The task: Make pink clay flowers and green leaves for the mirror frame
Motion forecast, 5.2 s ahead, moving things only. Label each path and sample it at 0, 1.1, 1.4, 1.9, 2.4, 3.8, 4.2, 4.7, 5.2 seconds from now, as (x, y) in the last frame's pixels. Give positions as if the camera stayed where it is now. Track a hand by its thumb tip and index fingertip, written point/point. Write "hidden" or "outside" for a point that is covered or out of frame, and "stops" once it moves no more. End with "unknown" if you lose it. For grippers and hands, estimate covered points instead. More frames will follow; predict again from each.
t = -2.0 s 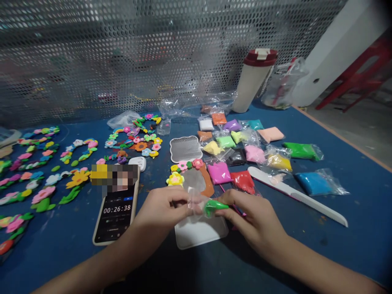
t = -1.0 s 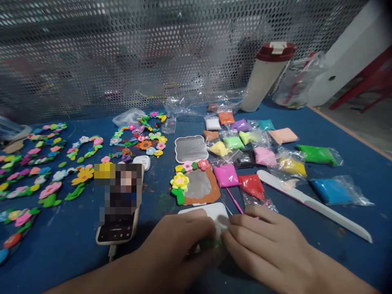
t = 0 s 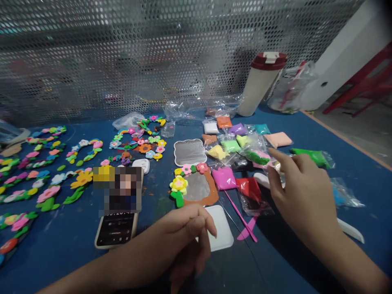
green clay leaf piece: hidden (203, 220) (206, 247) (201, 227) (202, 212) (211, 230) (217, 221) (225, 211) (217, 239)
small green clay lump: hidden hidden hidden hidden hidden hidden hidden (198, 218) (199, 231)
left hand: (209, 215)/(211, 244) (212, 225)/(227, 234) (223, 269)/(222, 263) (214, 233)/(216, 237) (206, 214)/(211, 216) (219, 238)/(216, 221) (219, 243)/(217, 228) (211, 222)/(212, 223) (218, 236)/(208, 245)
right hand: (270, 168)/(266, 152) (243, 189)/(233, 187) (242, 190)/(232, 189) (242, 189)/(232, 190) (237, 194)/(227, 194) (217, 236)/(211, 232) (219, 241)/(210, 242) (224, 210)/(224, 203) (220, 240)/(218, 248)

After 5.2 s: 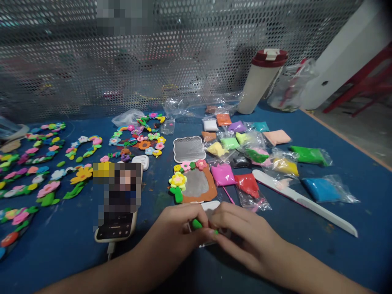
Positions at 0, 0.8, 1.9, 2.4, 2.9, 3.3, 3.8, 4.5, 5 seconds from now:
green clay leaf piece: (214, 232) hidden (217, 214) (225, 200) (224, 207) (223, 207) (219, 217) (214, 219) (214, 222)
small green clay lump: (197, 224) (213, 260) (203, 245) (205, 227) (205, 225) (202, 218) (202, 219) hidden hidden
left hand: (215, 228)/(205, 237) (226, 280)/(213, 271) (210, 253)/(216, 264) (207, 226)/(213, 231) (209, 231)/(209, 231) (221, 244)/(210, 222) (216, 226)/(211, 207) (207, 214)/(218, 216) (208, 215)/(221, 217)
right hand: (217, 233)/(215, 240) (223, 201)/(220, 206) (215, 216)/(213, 220) (223, 203)/(219, 202) (222, 206)/(222, 212) (219, 209)/(217, 201) (216, 222)/(217, 209) (216, 216)/(212, 214) (213, 220)/(210, 225)

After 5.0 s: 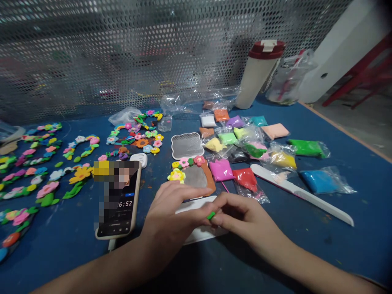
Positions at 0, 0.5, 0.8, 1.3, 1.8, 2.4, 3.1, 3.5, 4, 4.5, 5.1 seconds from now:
left hand: (205, 209)/(217, 210) (203, 208)/(211, 207) (203, 207)/(216, 212) (204, 207)/(215, 210) (201, 207)/(212, 208) (221, 227)/(213, 201) (210, 210)/(210, 230) (207, 208)/(209, 232) (208, 213)/(206, 233) (203, 195)/(208, 218) (208, 206)/(208, 225)
right hand: (210, 215)/(207, 219) (217, 216)/(209, 208) (218, 216)/(211, 209) (220, 215)/(212, 209) (210, 217)/(203, 212) (212, 214)/(206, 215) (217, 217)/(207, 204) (215, 217)/(206, 207) (215, 218)/(205, 203) (218, 213)/(209, 206) (216, 213)/(208, 207)

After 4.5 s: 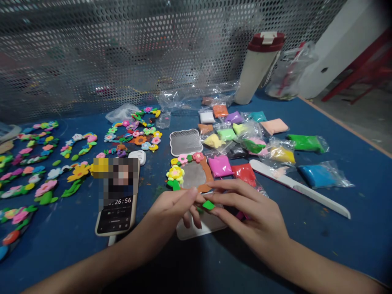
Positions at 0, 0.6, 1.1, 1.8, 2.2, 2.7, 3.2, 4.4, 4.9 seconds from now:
green clay leaf piece: (208, 205) (211, 206) (217, 201) (207, 217) (207, 217) (207, 217) (207, 217) hidden (209, 217)
small green clay lump: (199, 209) (200, 210) (200, 211) hidden hidden hidden hidden (194, 210) (202, 199)
pink plastic sculpting knife: hidden hidden hidden hidden (240, 216) (244, 213) (245, 200) (256, 195) (266, 195)
thin pink sculpting stick: hidden hidden hidden hidden (235, 201) (237, 188) (245, 195) stops
left hand: (201, 191)/(207, 213) (207, 201)/(207, 220) (200, 218)/(202, 209) (187, 201)/(190, 209) (203, 234)/(201, 241) (201, 244)/(199, 247) (201, 237)/(198, 244) (196, 213)/(214, 210) (202, 213)/(209, 215)
right hand: (217, 208)/(208, 201) (214, 208)/(207, 202) (220, 203)/(212, 199) (219, 206)/(208, 199) (237, 193)/(239, 198) (251, 204)/(242, 204) (251, 199)/(246, 204) (229, 190)/(227, 200) (237, 188)/(234, 199)

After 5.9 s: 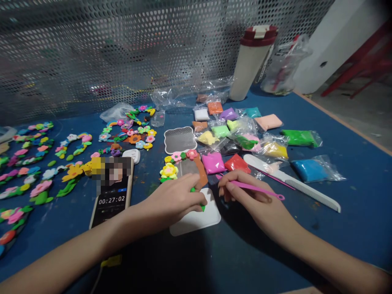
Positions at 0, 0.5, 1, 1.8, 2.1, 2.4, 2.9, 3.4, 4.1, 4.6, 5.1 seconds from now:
small green clay lump: (193, 190) (187, 200) hidden hidden hidden hidden hidden hidden hidden hidden hidden
pink plastic sculpting knife: (252, 188) (245, 189) (219, 189) (209, 207) (210, 209) (216, 204) (218, 195) (216, 191) (230, 210) (229, 216) (226, 211)
left hand: (199, 203)/(202, 206) (197, 214)/(193, 211) (197, 234)/(194, 234) (190, 223)/(183, 236) (193, 221)/(190, 219) (200, 216)/(198, 208) (198, 212)/(198, 209) (198, 212)/(198, 208) (198, 211)/(198, 204) stops
right hand: (225, 182)/(221, 191) (220, 186)/(215, 190) (209, 195)/(203, 201) (202, 214)/(195, 217) (203, 215)/(194, 217) (205, 210)/(198, 214) (206, 205)/(200, 206) (213, 197)/(208, 199) (218, 211)/(207, 211) (218, 214)/(205, 215) (216, 211)/(204, 212)

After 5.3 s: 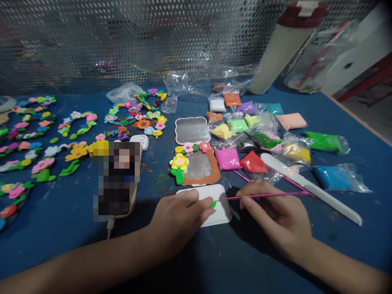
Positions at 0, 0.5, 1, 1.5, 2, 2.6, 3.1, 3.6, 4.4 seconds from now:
pink plastic sculpting knife: (265, 195) (249, 214) (253, 197) (250, 217) (248, 219) (249, 216) (249, 219) (248, 221) (244, 225)
right hand: (243, 200)/(236, 203) (236, 213)/(223, 212) (237, 200)/(229, 203) (236, 213)/(223, 214) (233, 214)/(221, 212) (236, 213)/(223, 214) (236, 215)/(223, 214) (234, 216)/(221, 214) (230, 221)/(215, 213)

